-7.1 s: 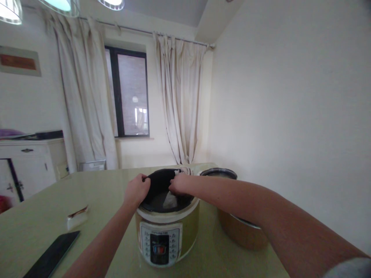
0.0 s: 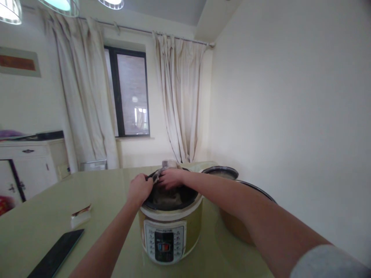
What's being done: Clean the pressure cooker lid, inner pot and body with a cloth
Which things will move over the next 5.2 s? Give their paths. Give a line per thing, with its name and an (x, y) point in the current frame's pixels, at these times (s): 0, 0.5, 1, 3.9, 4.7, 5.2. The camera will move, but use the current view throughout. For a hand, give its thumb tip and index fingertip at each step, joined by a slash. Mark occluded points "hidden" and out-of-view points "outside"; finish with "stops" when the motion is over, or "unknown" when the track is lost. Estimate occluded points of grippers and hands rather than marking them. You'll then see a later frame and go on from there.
green and white pressure cooker body: (171, 219) (172, 218) (181, 227) hidden hidden (169, 205)
white pressure cooker lid: (220, 174) (220, 174) (220, 174) (220, 174) (234, 178) (190, 182)
beige patterned cloth: (168, 189) (188, 195) (204, 167) (211, 227) stops
left hand: (149, 178)/(148, 180) (145, 175)/(147, 178) (186, 214)/(177, 202) unknown
right hand: (171, 192)/(166, 190) (179, 204)/(182, 195) (201, 155)/(201, 154) (227, 173)/(233, 172) (247, 190)/(248, 192) (229, 196)/(224, 195)

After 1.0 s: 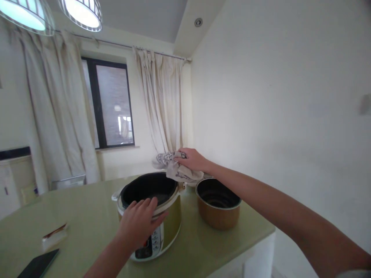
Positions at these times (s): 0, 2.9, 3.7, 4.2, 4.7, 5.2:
green and white pressure cooker body: (151, 214) hidden hidden (138, 196) stops
white pressure cooker lid: (195, 183) (195, 183) (207, 175) (160, 181) (139, 165) (143, 186)
beige patterned cloth: (179, 168) (179, 214) stops
right hand: (175, 158)/(177, 157) (201, 171)/(207, 170) (219, 184)/(220, 186) (195, 188)/(192, 188) (190, 200)/(189, 198) (203, 213)/(202, 214)

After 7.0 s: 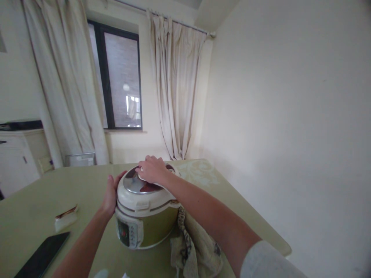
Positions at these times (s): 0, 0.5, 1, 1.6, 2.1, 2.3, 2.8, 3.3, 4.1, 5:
white pressure cooker lid: (147, 188) (148, 189) (148, 185) (150, 184) (151, 183) (152, 182) (152, 183) (154, 179) (155, 184) (156, 181)
right hand: (134, 169)/(140, 169) (136, 171)/(140, 170) (138, 173)/(142, 173) (140, 171)/(146, 164) (144, 171)/(147, 167) (144, 167)/(150, 160) (143, 167)/(151, 161) (160, 163)/(161, 157) (184, 208)/(182, 199) (187, 205)/(182, 201)

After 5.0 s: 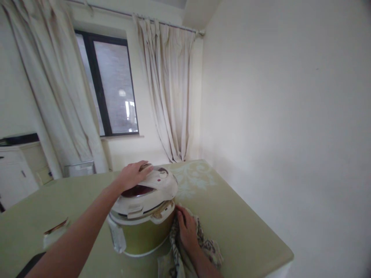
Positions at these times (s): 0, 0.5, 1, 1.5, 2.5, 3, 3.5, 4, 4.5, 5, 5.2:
green and white pressure cooker body: (143, 230) (143, 229) (143, 229) (145, 230) (145, 228) (144, 229) (145, 226) (147, 227) (149, 225) stops
left hand: (149, 166)/(146, 162) (128, 231)/(109, 217) (127, 231)/(110, 217) (125, 231)/(110, 216) (126, 229)/(110, 216) (124, 229)/(109, 215) (125, 229)/(109, 215) (125, 228)/(113, 213) (125, 226)/(116, 210) (126, 224)/(120, 207) (126, 223)/(120, 207)
right hand: (179, 212)/(176, 208) (132, 170)/(142, 160) (134, 176)/(139, 173) (133, 177)/(140, 175) (133, 178)/(139, 175) (132, 178)/(140, 174) (133, 177)/(140, 174) (135, 178)/(141, 174) (136, 176)/(145, 172) (141, 176)/(147, 173) (139, 176)/(148, 170)

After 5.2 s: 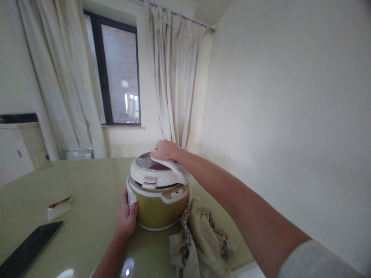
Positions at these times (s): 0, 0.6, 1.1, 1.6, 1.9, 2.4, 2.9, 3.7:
beige patterned cloth: (201, 239) (201, 239) (201, 239) (201, 239) (201, 239) (201, 239) (222, 233) (220, 223)
right hand: (150, 156)/(157, 152) (147, 150)/(157, 154) (160, 147)/(160, 147) (147, 152)/(158, 154) (147, 152)/(157, 153) (185, 142)/(182, 147) (191, 248)/(189, 214) (161, 149)/(165, 145)

